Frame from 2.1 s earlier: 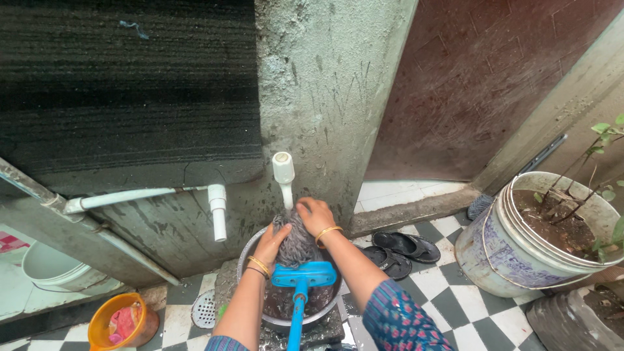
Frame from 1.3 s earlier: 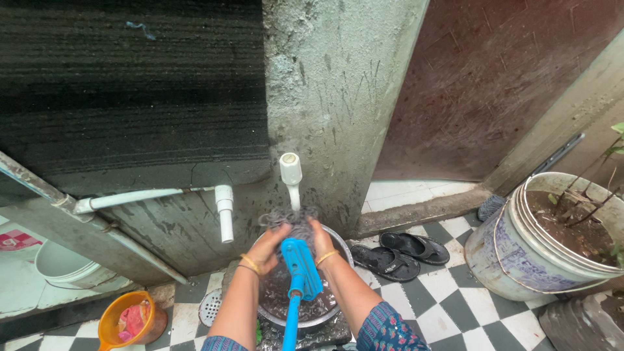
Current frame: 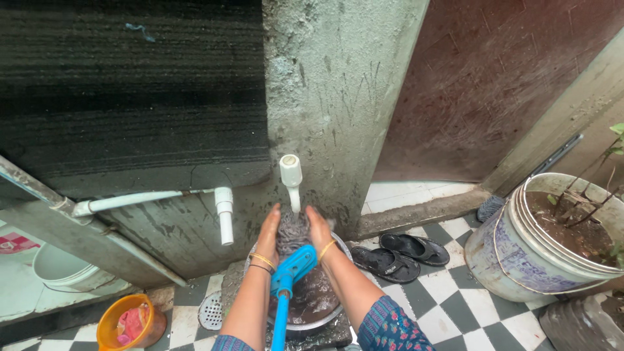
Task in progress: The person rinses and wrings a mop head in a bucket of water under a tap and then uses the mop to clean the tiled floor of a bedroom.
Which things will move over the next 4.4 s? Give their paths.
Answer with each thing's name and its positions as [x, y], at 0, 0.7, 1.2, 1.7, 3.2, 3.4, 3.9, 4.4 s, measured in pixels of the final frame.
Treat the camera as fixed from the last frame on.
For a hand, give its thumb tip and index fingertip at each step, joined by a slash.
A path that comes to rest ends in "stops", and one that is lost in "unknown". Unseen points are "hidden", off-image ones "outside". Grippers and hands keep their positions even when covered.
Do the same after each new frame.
blue-handled string mop: [291, 270] [291, 269] [289, 279] [294, 274] [291, 277] [294, 274] [294, 276] [302, 274]
left hand: [276, 212]/[279, 204] [271, 210]/[271, 210] [272, 220]/[267, 213] [260, 216]/[276, 214] [283, 234]/[271, 217] [280, 220]/[269, 222] [278, 221]/[276, 228] [297, 227]/[299, 217]
right hand: [310, 208]/[304, 208] [305, 220]/[313, 212] [286, 226]/[295, 209] [272, 227]/[268, 215] [289, 240]/[285, 215] [303, 223]/[304, 225] [290, 244]/[292, 221] [311, 214]/[304, 208]

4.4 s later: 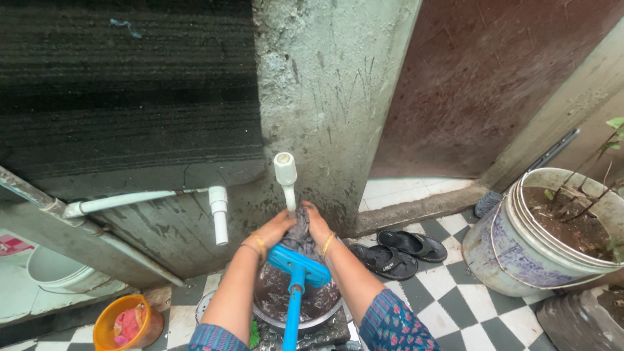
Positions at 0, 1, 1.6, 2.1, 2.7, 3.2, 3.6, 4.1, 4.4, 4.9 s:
blue-handled string mop: [298, 268] [292, 278] [308, 262] [293, 276] [299, 281] [288, 284] [294, 278] [288, 281] [293, 274] [290, 272]
left hand: [294, 222]/[296, 212] [263, 220]/[276, 222] [265, 215]/[281, 216] [267, 218]/[279, 207] [246, 219]/[268, 207] [257, 221]/[279, 215] [262, 217]/[280, 212] [268, 230]/[275, 235] [273, 233]/[268, 218] [274, 242]/[266, 232]
right hand: [308, 209]/[301, 204] [276, 228]/[284, 219] [276, 233]/[282, 224] [278, 231]/[271, 214] [274, 236]/[271, 218] [267, 240]/[269, 220] [275, 214]/[277, 213] [287, 207]/[277, 209] [300, 199]/[290, 190] [292, 227]/[295, 222]

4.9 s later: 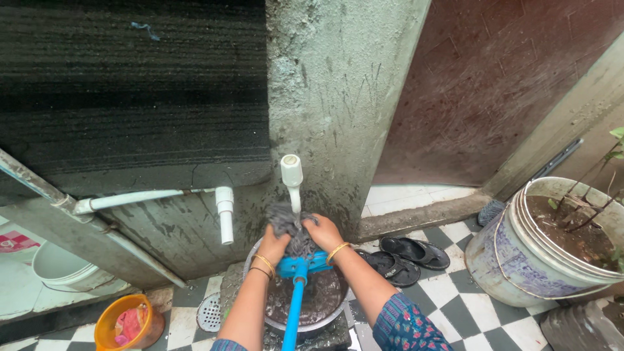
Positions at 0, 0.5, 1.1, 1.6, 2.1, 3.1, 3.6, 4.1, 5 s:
blue-handled string mop: [301, 266] [305, 275] [318, 291] [316, 291] [310, 283] [314, 292] [310, 284] stops
white plastic tap knob: [291, 169] [291, 169] [320, 184] [299, 184] [296, 175] [319, 155] stops
left hand: [288, 235]/[281, 225] [297, 237]/[297, 234] [316, 246]/[321, 241] [312, 247]/[316, 243] [305, 234]/[306, 235] [326, 250]/[318, 250] [326, 241]/[320, 224] [319, 234]/[322, 223] [316, 276]/[300, 249]
right hand: [306, 222]/[310, 218] [314, 207]/[316, 207] [303, 200]/[293, 185] [287, 191]/[285, 158] [273, 170]/[284, 167] [311, 222]/[315, 221] [330, 210]/[322, 207] [312, 272]/[307, 253] [317, 245]/[308, 238]

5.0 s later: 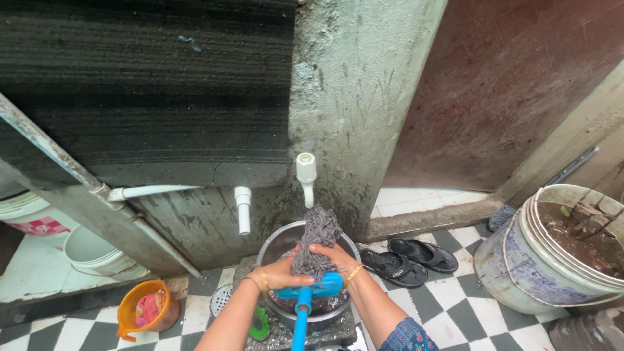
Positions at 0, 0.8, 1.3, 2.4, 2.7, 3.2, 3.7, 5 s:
blue-handled string mop: [308, 287] [299, 287] [304, 290] [285, 304] [287, 301] [296, 292] [299, 300] [302, 282]
left hand: [311, 280]/[295, 251] [301, 265]/[281, 238] [296, 245]/[294, 231] [313, 256]/[300, 246] [309, 255]/[300, 242] [307, 245]/[304, 237] [289, 218]/[290, 210] [307, 269]/[286, 260]
right hand: [311, 249]/[303, 241] [290, 249]/[292, 244] [313, 229]/[308, 221] [289, 226]/[293, 228] [314, 216]/[302, 214] [323, 236]/[296, 247] [301, 250]/[292, 255] [291, 239]/[296, 237]

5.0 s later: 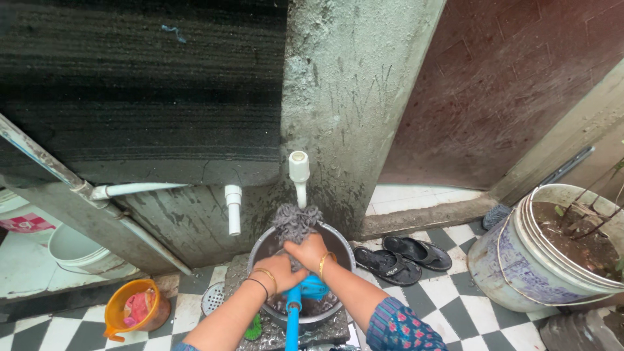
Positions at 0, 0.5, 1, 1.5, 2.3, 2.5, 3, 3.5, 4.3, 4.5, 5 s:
blue-handled string mop: [300, 288] [297, 293] [311, 332] outside [250, 333] [261, 316] [296, 276] [222, 334] [126, 328] [153, 283] [245, 212]
left hand: [305, 274]/[283, 265] [312, 257]/[286, 222] [327, 285]/[329, 265] [331, 286]/[315, 265] [287, 249]/[253, 206] [297, 237]/[279, 203] [320, 186]/[310, 163] [241, 233]/[193, 205] outside/[48, 313] [197, 312]/[108, 262] [260, 236]/[205, 157]
right hand: [286, 244]/[292, 241] [308, 229]/[301, 237] [318, 259]/[305, 220] [294, 261]/[300, 252] [253, 200]/[259, 195] [280, 167]/[276, 170] [331, 236]/[278, 257] [233, 179]/[197, 199] [119, 209]/[113, 225] [190, 177]/[180, 195] [238, 168]/[229, 179]

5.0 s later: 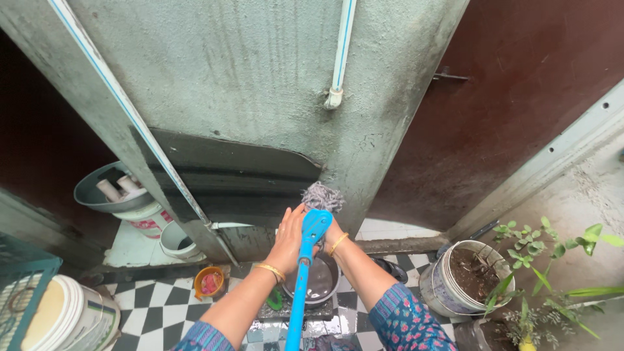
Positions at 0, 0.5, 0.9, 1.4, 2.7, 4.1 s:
blue-handled string mop: [311, 235] [316, 229] [316, 229] [310, 245] [293, 241] outside
left hand: [316, 250]/[306, 212] [321, 244]/[311, 205] [317, 245]/[308, 205] [331, 220]/[310, 177] [317, 205]/[305, 193] outside
right hand: [312, 208]/[306, 213] [316, 195]/[311, 204] [323, 197]/[320, 205] [322, 201]/[313, 202] [311, 173]/[311, 182] [85, 328]/[82, 327]

